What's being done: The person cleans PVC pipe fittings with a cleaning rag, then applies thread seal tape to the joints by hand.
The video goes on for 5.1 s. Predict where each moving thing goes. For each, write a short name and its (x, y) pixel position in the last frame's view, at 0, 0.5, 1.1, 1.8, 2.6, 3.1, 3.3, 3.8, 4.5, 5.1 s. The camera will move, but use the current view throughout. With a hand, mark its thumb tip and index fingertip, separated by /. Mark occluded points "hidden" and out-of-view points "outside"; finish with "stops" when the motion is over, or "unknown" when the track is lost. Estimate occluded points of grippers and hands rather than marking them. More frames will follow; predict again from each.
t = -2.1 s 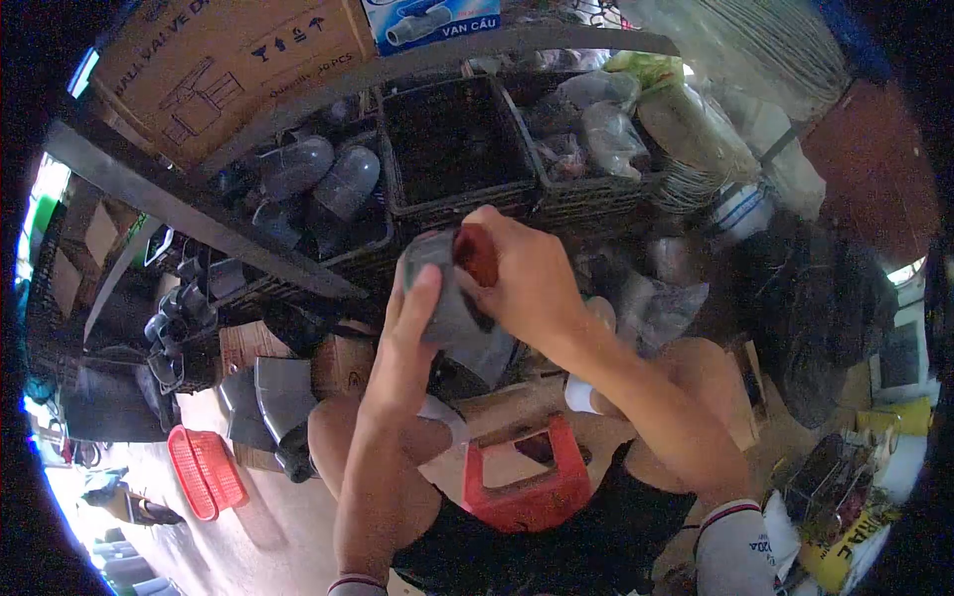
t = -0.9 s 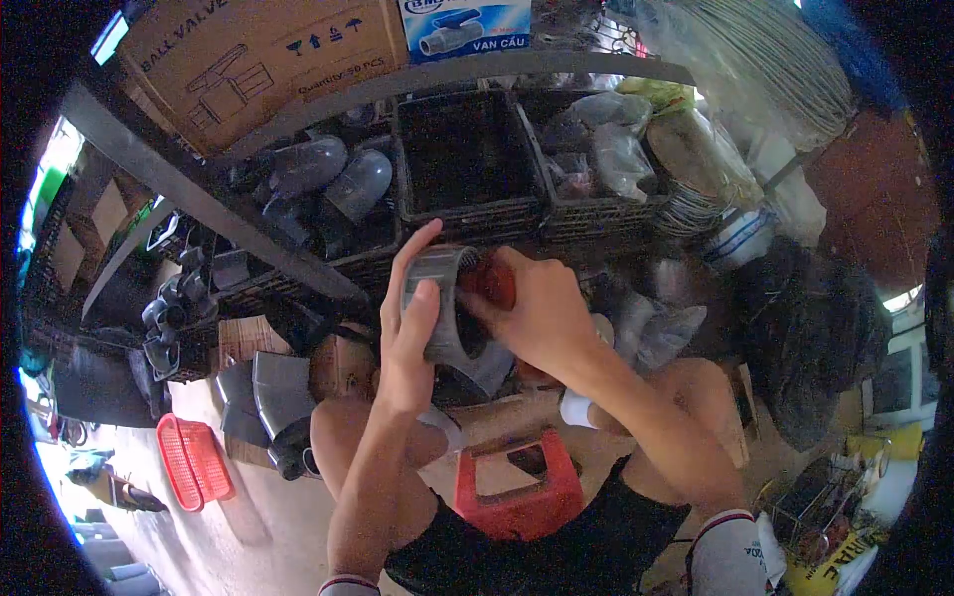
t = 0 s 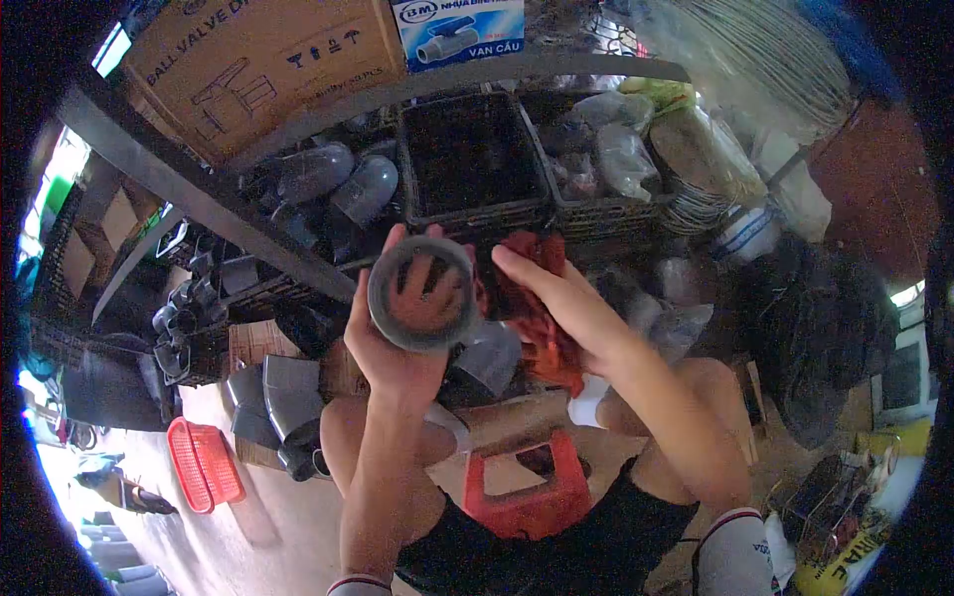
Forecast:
red cleaning rag: (537, 310) (484, 270) (519, 313) (524, 290) (526, 314) (548, 297) (527, 269) (530, 305) (520, 267) (519, 319)
short gray PVC bushing: (423, 294) (496, 367) (431, 340) (446, 311) (444, 303) (474, 307) (497, 354) (472, 307) (462, 321) (453, 316)
left hand: (365, 269)/(406, 228) (447, 300)/(472, 329) (364, 280)/(405, 289) (401, 315)/(400, 284) (385, 287)/(403, 277) (407, 278)/(454, 289) (459, 302)/(484, 340) (455, 290)/(478, 309) (443, 292)/(447, 342) (402, 281)/(415, 307)
right hand: (493, 257)/(482, 271) (480, 259)/(487, 240) (522, 237)/(516, 240) (491, 261)/(502, 270) (504, 261)/(504, 271) (530, 241)/(532, 256) (508, 253)/(520, 260) (503, 253)/(513, 266) (490, 257)/(507, 270) (497, 264)/(504, 284)

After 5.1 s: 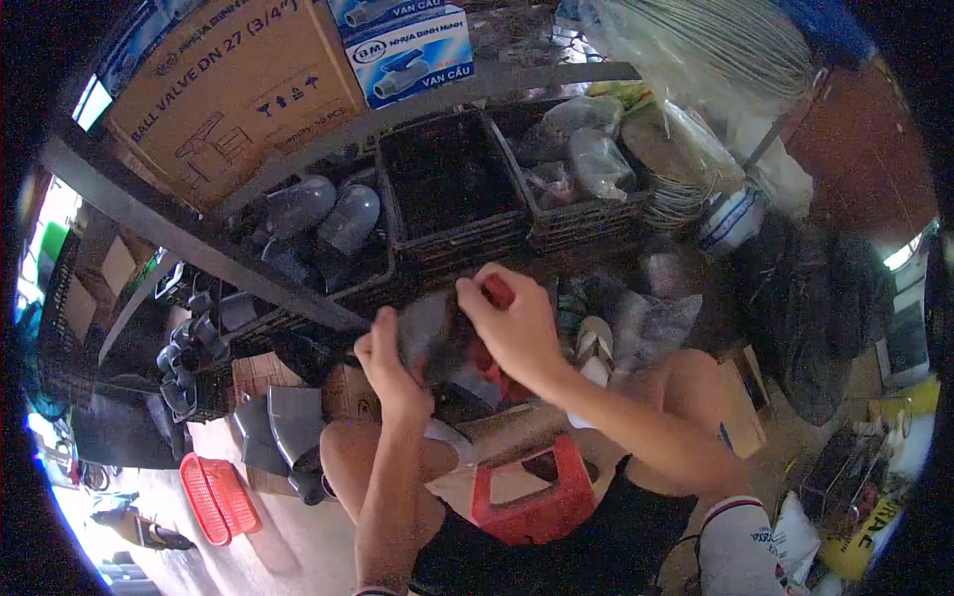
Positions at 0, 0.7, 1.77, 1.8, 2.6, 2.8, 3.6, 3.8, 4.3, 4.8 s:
red cleaning rag: (490, 331) (496, 308) (528, 286) (529, 282) (506, 283) (477, 323) (474, 324) (474, 310) (475, 310) (481, 315)
short gray PVC bushing: (429, 334) (444, 339) (445, 333) (438, 332) (454, 349) (451, 352) (457, 358) (458, 353) (446, 336) (441, 342)
left hand: (379, 305)/(394, 329) (386, 309)/(408, 314) (402, 298)/(410, 315) (392, 298)/(401, 308) (432, 307)/(432, 342) (431, 308)/(433, 335) (435, 322)/(439, 357) (426, 316)/(437, 353) (402, 303)/(410, 345) (403, 314)/(409, 356)
right hand: (463, 282)/(474, 299) (479, 267)/(487, 294) (533, 193)/(528, 234) (528, 196)/(533, 234) (513, 209)/(501, 267) (446, 283)/(450, 310) (460, 285)/(469, 284) (460, 268)/(482, 281) (470, 264)/(480, 271) (474, 271)/(484, 284)

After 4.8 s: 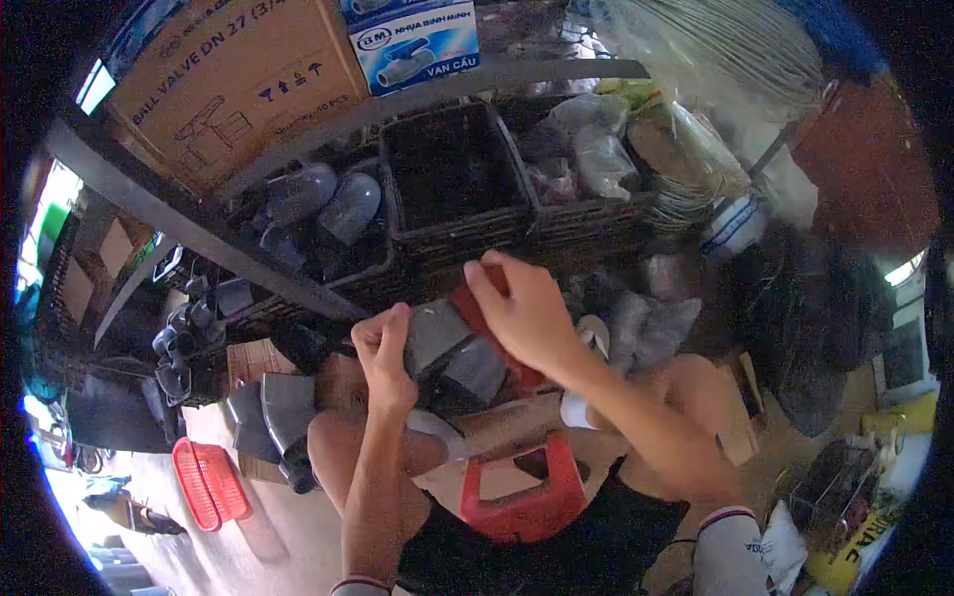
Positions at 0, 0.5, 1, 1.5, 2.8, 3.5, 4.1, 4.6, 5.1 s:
red cleaning rag: (477, 310) (499, 328) (447, 303) (450, 288) (484, 335) (495, 325) (448, 290) (451, 302) (479, 339)
short gray PVC bushing: (435, 335) (454, 341) (448, 338) (462, 335) (450, 332) (456, 346) (463, 338) (443, 332) (433, 323)
left hand: (397, 306)/(403, 349) (405, 313)/(414, 313) (417, 297)/(432, 331) (431, 305)/(433, 346) (410, 297)/(411, 306) (431, 325)/(470, 320) (433, 309)/(445, 344) (401, 295)/(420, 344) (393, 290)/(405, 306)
right hand: (472, 265)/(481, 279) (476, 254)/(467, 280) (448, 281)/(468, 276) (459, 256)/(474, 267) (480, 274)/(490, 281) (471, 271)/(483, 288) (457, 259)/(476, 263) (465, 260)/(482, 268) (473, 266)/(481, 276)

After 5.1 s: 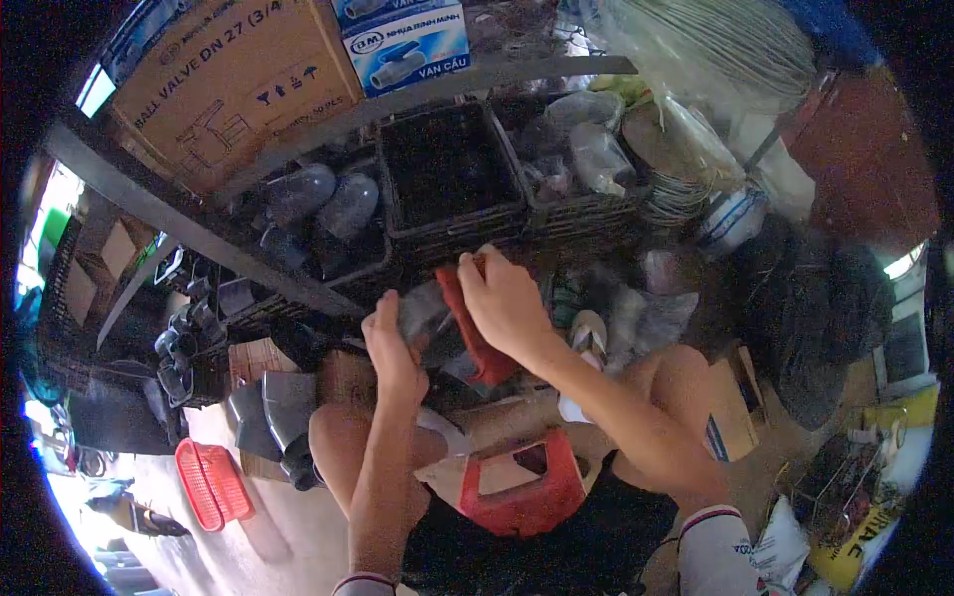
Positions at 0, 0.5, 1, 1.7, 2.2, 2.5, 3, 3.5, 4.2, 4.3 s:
red cleaning rag: (473, 331) (462, 314) (448, 277) (444, 318) (475, 335) (475, 333) (486, 308) (544, 232) (575, 255) (572, 254)
short gray PVC bushing: (428, 316) (447, 344) (462, 329) (423, 324) (426, 323) (415, 313) (447, 316) (241, 382) (269, 475) (271, 473)
left hand: (389, 284)/(401, 300) (419, 296)/(438, 319) (431, 305)/(435, 349) (392, 284)/(404, 312) (389, 294)/(407, 301) (381, 298)/(399, 317) (404, 309)/(419, 336) (215, 409)/(228, 409) (278, 479)/(272, 475) (281, 477)/(275, 471)
right hand: (466, 259)/(475, 270) (449, 274)/(470, 288) (461, 238)/(476, 239) (450, 260)/(470, 271) (474, 255)/(483, 269) (477, 253)/(481, 270) (481, 231)/(488, 252) (531, 152)/(538, 151) (545, 177)/(573, 169) (539, 177)/(567, 168)

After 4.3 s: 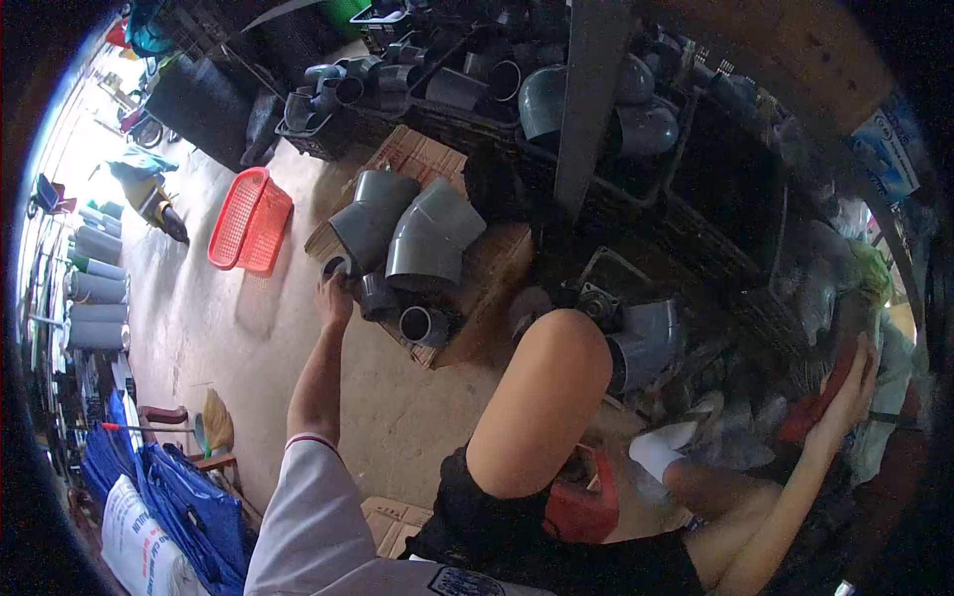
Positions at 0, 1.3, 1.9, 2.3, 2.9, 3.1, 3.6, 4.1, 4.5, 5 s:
red cleaning rag: (818, 393) (804, 389) (787, 394) (787, 360) (774, 397) (786, 399) (779, 383) (763, 382) (751, 383) (765, 381)
gray PVC reducer fitting: (425, 325) (431, 323) (803, 335) (782, 338) (796, 375) (779, 355) (786, 386) (776, 361) (755, 364) (770, 338)
left hand: (345, 284)/(342, 273) (438, 338)/(417, 303) (809, 376)/(808, 256) (800, 303)/(786, 291) (815, 360)/(796, 300) (786, 320)/(782, 301) (805, 340)/(799, 332) (806, 328)/(783, 313) (778, 310)/(770, 307) (807, 329)/(776, 306)
right hand: (862, 339)/(860, 339) (850, 319)/(837, 318) (840, 325)/(817, 322) (832, 312)/(818, 318) (830, 345)/(807, 340) (838, 356)/(816, 353) (823, 341)/(799, 344) (817, 341)/(795, 342) (804, 334)/(780, 334) (816, 342)/(800, 344)

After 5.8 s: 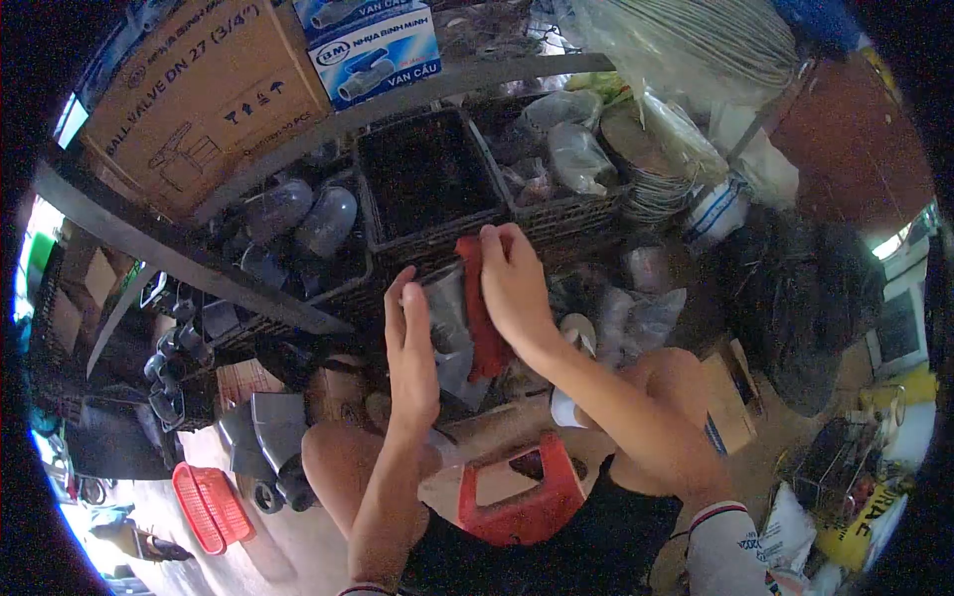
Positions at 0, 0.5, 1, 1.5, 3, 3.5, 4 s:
red cleaning rag: (480, 305) (477, 338) (461, 329) (488, 324) (492, 343) (468, 343) (489, 329)
gray PVC reducer fitting: (449, 325) (437, 326) (419, 298) (452, 337) (418, 307) (414, 302) (425, 299)
left hand: (406, 283)/(418, 275) (395, 287)/(424, 274) (430, 286)/(404, 273) (413, 297)/(438, 279) (391, 300)/(389, 270) (420, 286)/(396, 271) (440, 292)/(388, 256)
right hand: (490, 230)/(483, 241) (475, 252)/(471, 266) (473, 255)/(474, 264) (477, 240)/(478, 251) (466, 260)/(478, 264) (455, 271)/(469, 269) (473, 249)/(484, 254)

